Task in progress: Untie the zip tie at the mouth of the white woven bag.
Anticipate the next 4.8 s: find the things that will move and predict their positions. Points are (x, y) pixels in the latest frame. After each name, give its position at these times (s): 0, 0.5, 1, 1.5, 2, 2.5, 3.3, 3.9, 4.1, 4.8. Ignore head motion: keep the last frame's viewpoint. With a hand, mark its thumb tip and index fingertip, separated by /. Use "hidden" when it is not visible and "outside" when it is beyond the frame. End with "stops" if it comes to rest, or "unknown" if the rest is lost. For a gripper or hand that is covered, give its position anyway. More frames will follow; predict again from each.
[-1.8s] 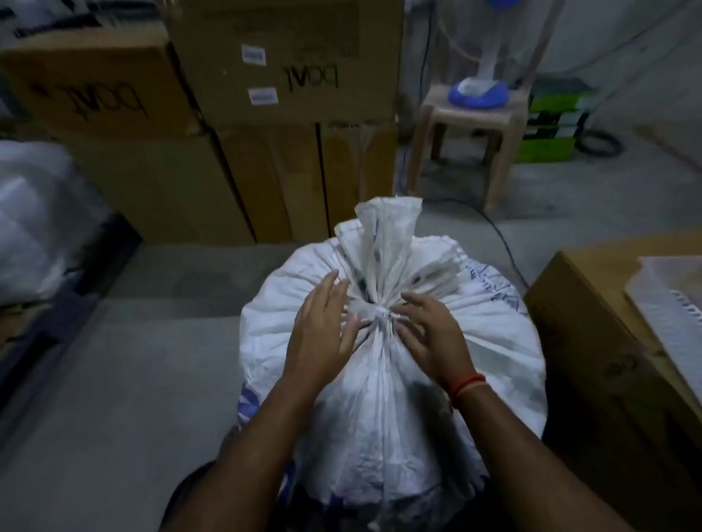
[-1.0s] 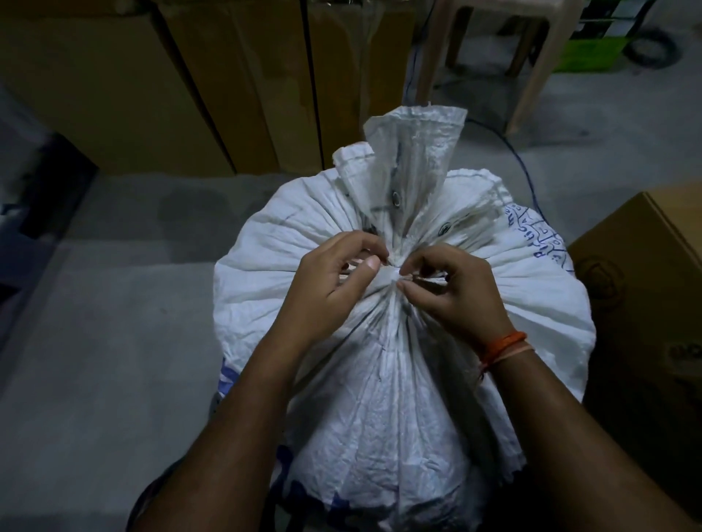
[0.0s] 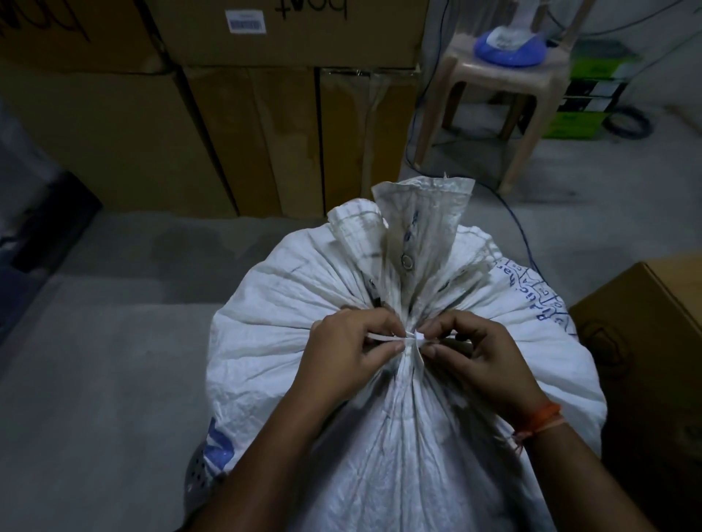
white woven bag: (408, 373) (406, 373) (403, 387) (403, 368) (403, 366) (401, 367) (399, 369) (399, 364) (399, 375) (402, 378)
left hand: (405, 341)/(400, 328) (402, 340)/(402, 336) (398, 350)/(400, 345) (398, 334)/(403, 334) (394, 334)/(402, 331) (397, 336)/(404, 329) (394, 338)/(404, 333) (398, 337)/(403, 327) (402, 342)/(401, 336) (402, 345)/(403, 342)
right hand: (426, 351)/(426, 342) (415, 353)/(423, 343) (415, 359)/(421, 348) (420, 347)/(424, 336) (462, 319)/(438, 304) (414, 276)/(386, 242) (418, 279)/(403, 250) (414, 346)/(422, 340) (413, 351)/(421, 349) (423, 354)/(425, 345)

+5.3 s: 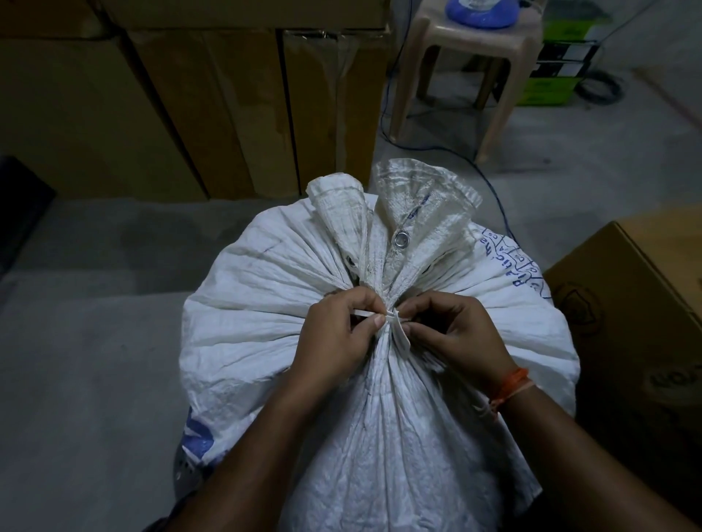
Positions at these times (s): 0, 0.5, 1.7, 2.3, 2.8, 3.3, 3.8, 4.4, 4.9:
right hand: (402, 324)/(405, 316) (398, 323)/(399, 314) (394, 327)/(399, 317) (394, 323)/(396, 317) (391, 327)/(393, 317) stops

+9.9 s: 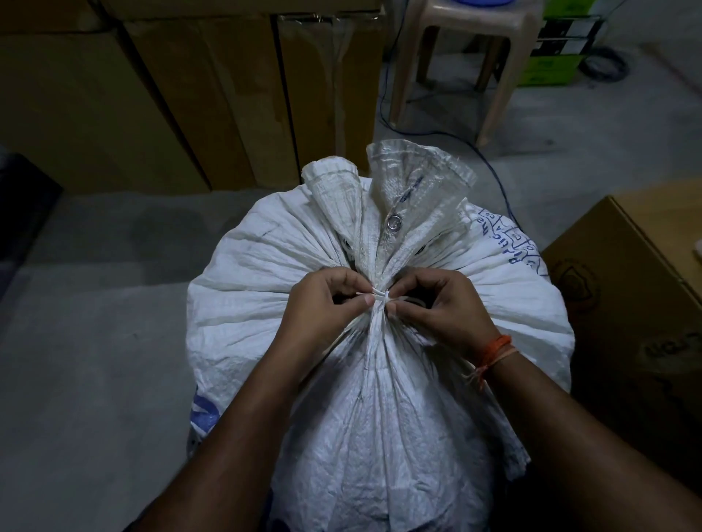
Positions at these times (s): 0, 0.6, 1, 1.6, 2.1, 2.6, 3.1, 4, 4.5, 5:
left hand: (373, 297)/(370, 293) (380, 295)/(380, 294) (392, 303)/(381, 282) (376, 297)/(383, 292) (373, 294)/(377, 292) (375, 298)/(378, 296) (375, 300)/(384, 296) (370, 298)/(373, 300) stops
right hand: (389, 303)/(394, 297) (387, 303)/(393, 297) (404, 310)/(417, 310) (405, 312)/(408, 303) (404, 297)/(415, 306) (402, 298)/(416, 310) (400, 305)/(408, 312) (395, 304)/(401, 305) stops

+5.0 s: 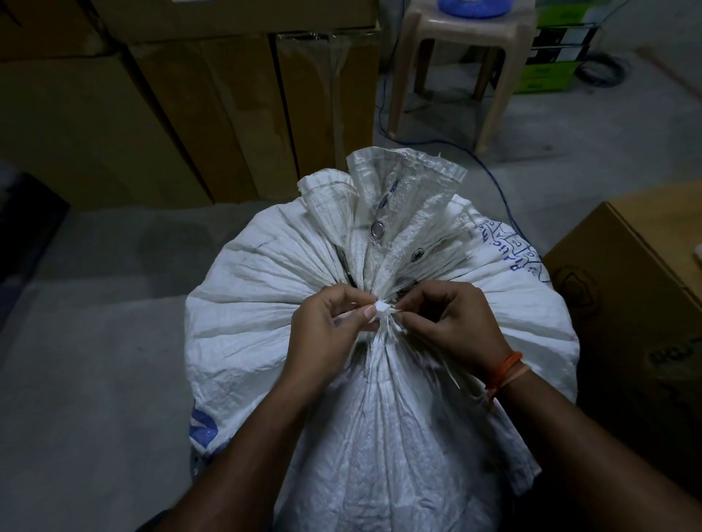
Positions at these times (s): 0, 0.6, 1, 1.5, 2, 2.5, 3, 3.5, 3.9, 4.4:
right hand: (396, 315)/(401, 313) (391, 315)/(398, 315) (405, 318)/(408, 314) (404, 319)/(406, 317) (397, 318)/(401, 315) (400, 314)/(403, 311) (395, 318)/(398, 315) (401, 317)/(398, 312) (416, 322)/(416, 316) (419, 319)/(425, 319)

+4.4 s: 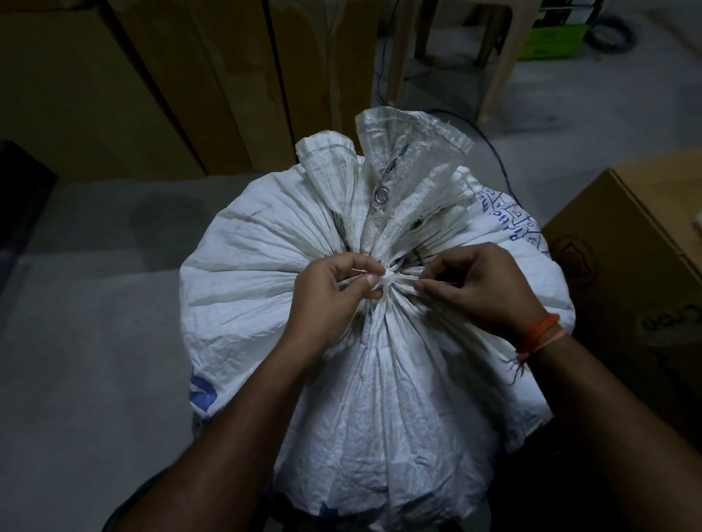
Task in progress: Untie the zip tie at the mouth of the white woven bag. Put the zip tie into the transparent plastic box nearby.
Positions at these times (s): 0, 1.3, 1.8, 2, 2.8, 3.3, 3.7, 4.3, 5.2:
white zip tie: (392, 277) (392, 277) (430, 270) (441, 275) (569, 362) (619, 352) (607, 347) outside outside
left hand: (368, 278)/(378, 275) (353, 272)/(361, 273) (350, 286)/(351, 291) (344, 280)/(344, 281) (504, 355)/(539, 350) (513, 337)/(561, 349) (549, 396)/(568, 363) outside outside
right hand: (417, 287)/(423, 286) (421, 290)/(393, 273) (429, 279)/(425, 269) (443, 280)/(439, 274) (620, 422)/(624, 448) (695, 448)/(699, 438) (689, 446)/(694, 441) outside outside

